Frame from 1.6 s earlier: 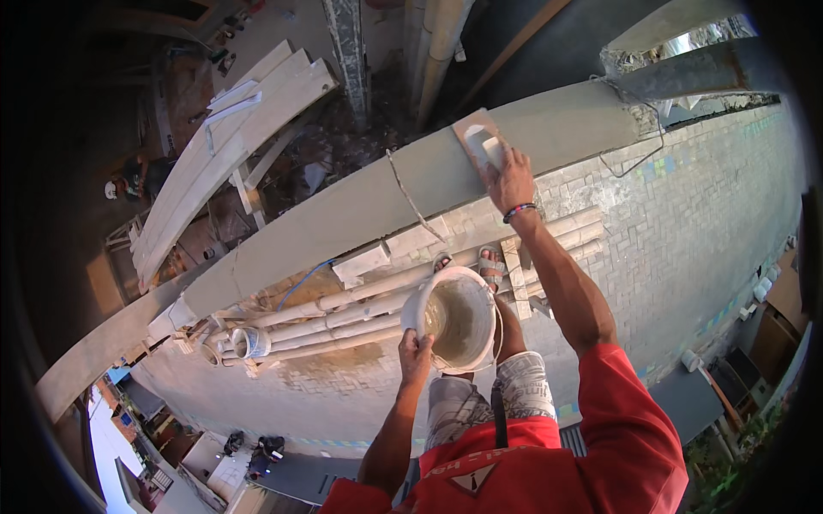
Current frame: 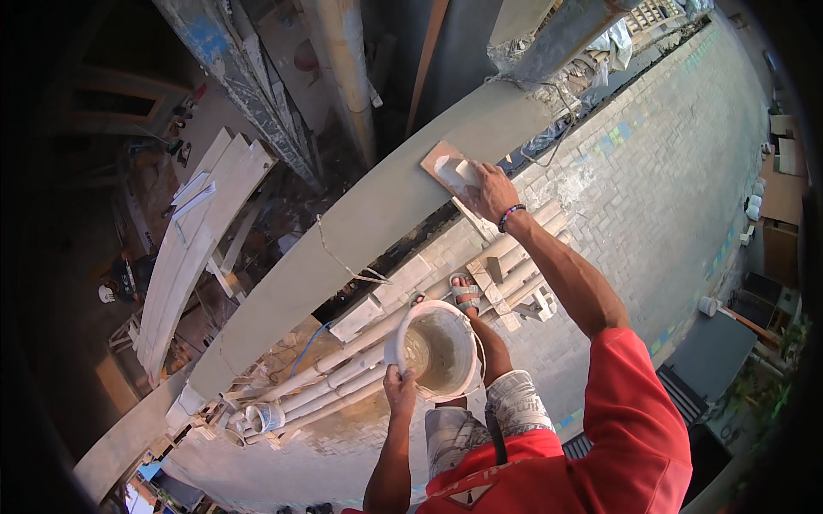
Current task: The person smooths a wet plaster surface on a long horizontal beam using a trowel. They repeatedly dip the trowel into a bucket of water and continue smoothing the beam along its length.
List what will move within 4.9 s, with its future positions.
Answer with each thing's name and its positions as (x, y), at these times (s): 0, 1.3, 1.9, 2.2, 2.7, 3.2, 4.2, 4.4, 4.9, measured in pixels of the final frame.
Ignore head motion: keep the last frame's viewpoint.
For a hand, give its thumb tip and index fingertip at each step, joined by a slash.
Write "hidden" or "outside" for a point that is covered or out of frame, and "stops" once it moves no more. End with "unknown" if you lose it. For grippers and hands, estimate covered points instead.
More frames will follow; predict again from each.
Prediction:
wooden plastering trowel: (454, 173) (510, 146) (389, 238) (433, 146) (430, 154) (401, 209) (516, 130) (403, 217) (480, 133)
left hand: (412, 369)/(407, 375) (413, 368)/(410, 372) (409, 369)/(407, 370) (405, 368)/(401, 374) (405, 364)/(402, 369) (409, 359)/(406, 363) (410, 361)/(406, 364) (412, 353)/(408, 356) (418, 356)/(414, 357)
right hand: (470, 191)/(472, 163) (513, 158)/(524, 139) (419, 247)/(402, 226) (443, 158)/(451, 133) (444, 171)/(449, 145) (423, 221)/(420, 194) (517, 140)/(534, 126) (420, 240)/(423, 214) (485, 141)/(498, 123)

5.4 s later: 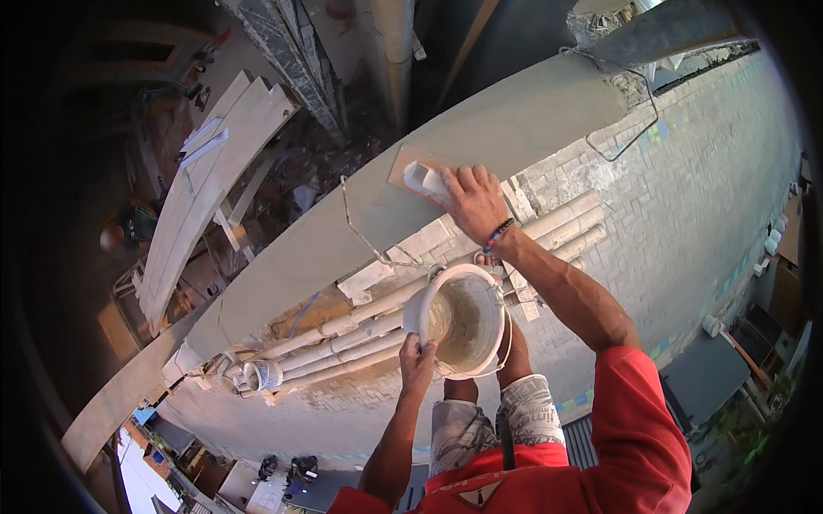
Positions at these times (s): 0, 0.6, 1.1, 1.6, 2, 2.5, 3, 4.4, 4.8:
wooden plastering trowel: (426, 177) (512, 127) (380, 208) (542, 111) (588, 100) (510, 119) (420, 194) (572, 122) (611, 123)
white bucket with wire handle: (457, 321) (443, 332) (446, 334) (437, 335) (445, 333) (452, 329) (453, 327) (442, 331) (453, 329)
left hand: (434, 340)/(428, 345) (421, 355)/(418, 349) (424, 353)/(422, 357) (415, 358)/(412, 361) (418, 357)/(412, 362) (425, 352)/(423, 355) (427, 351)/(423, 352) (416, 355)/(411, 361) (423, 355)/(418, 359)
right hand: (446, 200)/(445, 169) (522, 145)/(537, 123) (402, 230)/(398, 199) (560, 135)/(571, 109) (594, 117)/(609, 99) (532, 143)/(541, 113) (448, 208)/(448, 177) (573, 134)/(587, 126) (609, 135)/(623, 130)

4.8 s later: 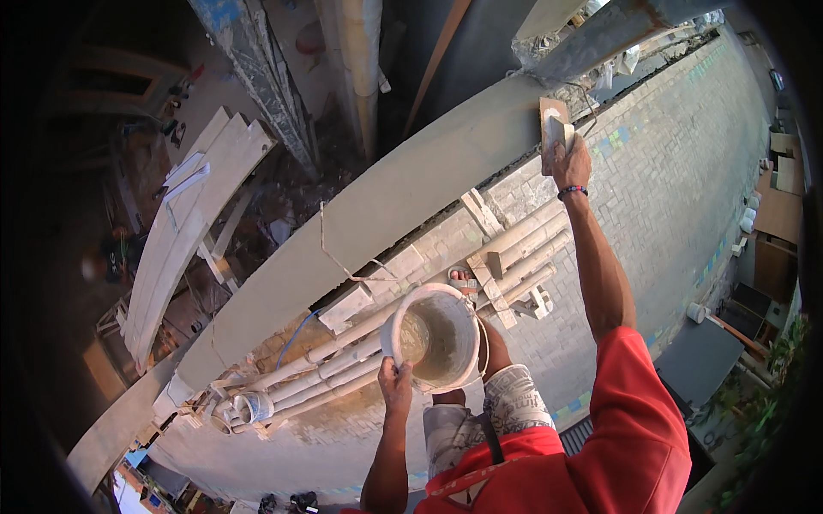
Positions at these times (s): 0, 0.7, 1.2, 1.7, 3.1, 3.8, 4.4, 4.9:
wooden plastering trowel: (556, 132) (559, 162) (542, 174) (566, 165) (529, 131) (409, 196) (422, 173) (446, 147)
white bucket with wire handle: (432, 337) (425, 339) (433, 339) (430, 336) (435, 334) (429, 340) (416, 351) (414, 351)
right hand: (554, 143)/(567, 137) (570, 166)/(565, 159) (555, 185)/(549, 172) (571, 174)/(573, 165) (530, 142)/(545, 125) (426, 217)/(427, 187) (431, 192)/(443, 168) (455, 164)/(463, 140)

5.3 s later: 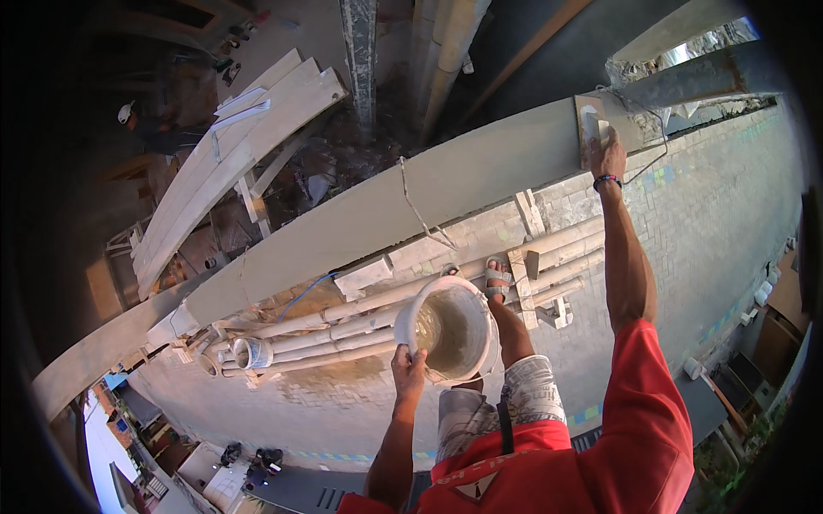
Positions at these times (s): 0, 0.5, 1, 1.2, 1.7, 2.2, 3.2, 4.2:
wooden plastering trowel: (593, 130) (564, 153) (489, 152) (542, 132) (520, 154) (492, 155) (509, 151) (583, 154)
white bucket with wire handle: (445, 329) (422, 346) (416, 355) (421, 353) (424, 352) (433, 346) (442, 334) (416, 351)
left hand: (424, 350)/(418, 356) (394, 372)/(388, 381) (388, 378)/(382, 388) (388, 382)/(381, 392) (393, 377)/(388, 386) (402, 368)/(396, 376) (414, 358)/(408, 366) (389, 383)/(387, 396)
right hand: (593, 138)/(608, 130) (573, 169)/(586, 153) (500, 173)/(508, 143) (552, 151)/(566, 129) (535, 173)/(545, 148) (510, 180)/(518, 153) (516, 175)/(526, 150) (588, 163)/(602, 155)

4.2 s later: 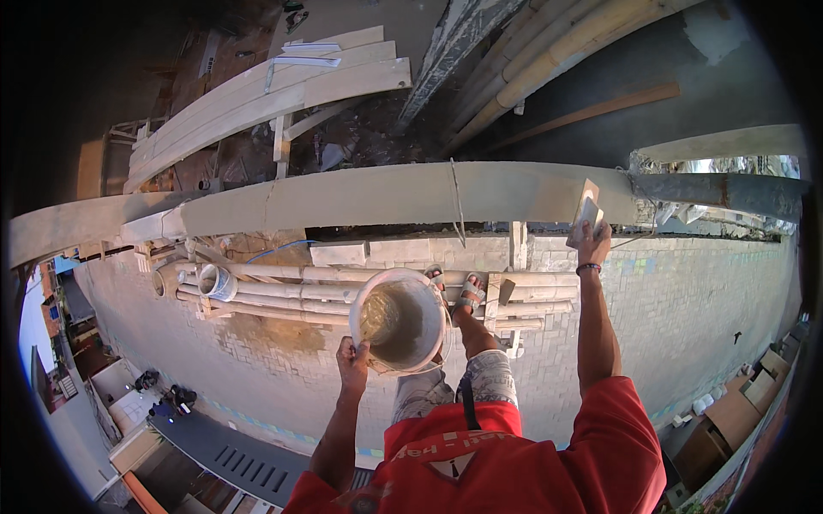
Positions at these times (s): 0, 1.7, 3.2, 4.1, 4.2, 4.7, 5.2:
wooden plastering trowel: (585, 213) hidden (435, 226) (444, 197) (386, 202) (466, 200) (446, 197)
white bucket with wire handle: (399, 321) (357, 372) (268, 375) (263, 369) (260, 368) (256, 364) (255, 360)
left hand: (366, 342)/(359, 353) (353, 393)/(355, 395) (256, 404)/(257, 405) (244, 394)/(243, 396) (244, 392)/(241, 393) (236, 385)/(236, 386) (236, 384)/(235, 385)
right hand: (587, 222)/(600, 220) (596, 278)/(597, 279) (428, 239)/(446, 234) (433, 208)/(447, 200) (399, 215)/(415, 201) (457, 207)/(475, 203) (433, 204)/(450, 200)

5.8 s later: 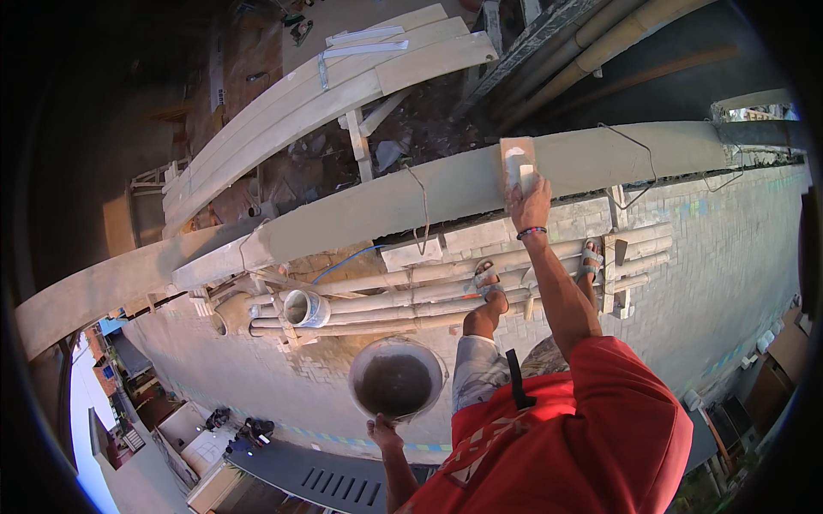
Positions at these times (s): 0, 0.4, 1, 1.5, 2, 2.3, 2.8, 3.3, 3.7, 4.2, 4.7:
wooden plastering trowel: (518, 170) (442, 186) (593, 158) (473, 186) (612, 174) (622, 169) (520, 175) (490, 174) (519, 256) (442, 330) (473, 303)
white bucket with wire handle: (396, 380) (398, 379) (400, 379) (397, 376) (395, 380) (392, 385) (394, 385) (392, 365) (402, 355) (461, 346) (518, 328)
left hand: (379, 414)/(377, 419) (380, 413)/(377, 417) (381, 412)/(378, 413) (378, 408)/(375, 410) (375, 408)/(370, 409) (374, 416)/(371, 419) (376, 413)/(372, 415) (373, 404)/(373, 404) (364, 389)/(369, 395) (396, 355)/(399, 375) (450, 333)/(443, 348)
right hand: (508, 189)/(525, 176) (449, 209)/(457, 186) (598, 170)/(611, 159) (486, 207)/(498, 188) (605, 180)/(621, 183) (618, 167)/(630, 176) (536, 189)/(550, 172) (498, 190)/(508, 170) (532, 248)/(522, 228) (464, 332)/(440, 319) (491, 304)/(468, 287)

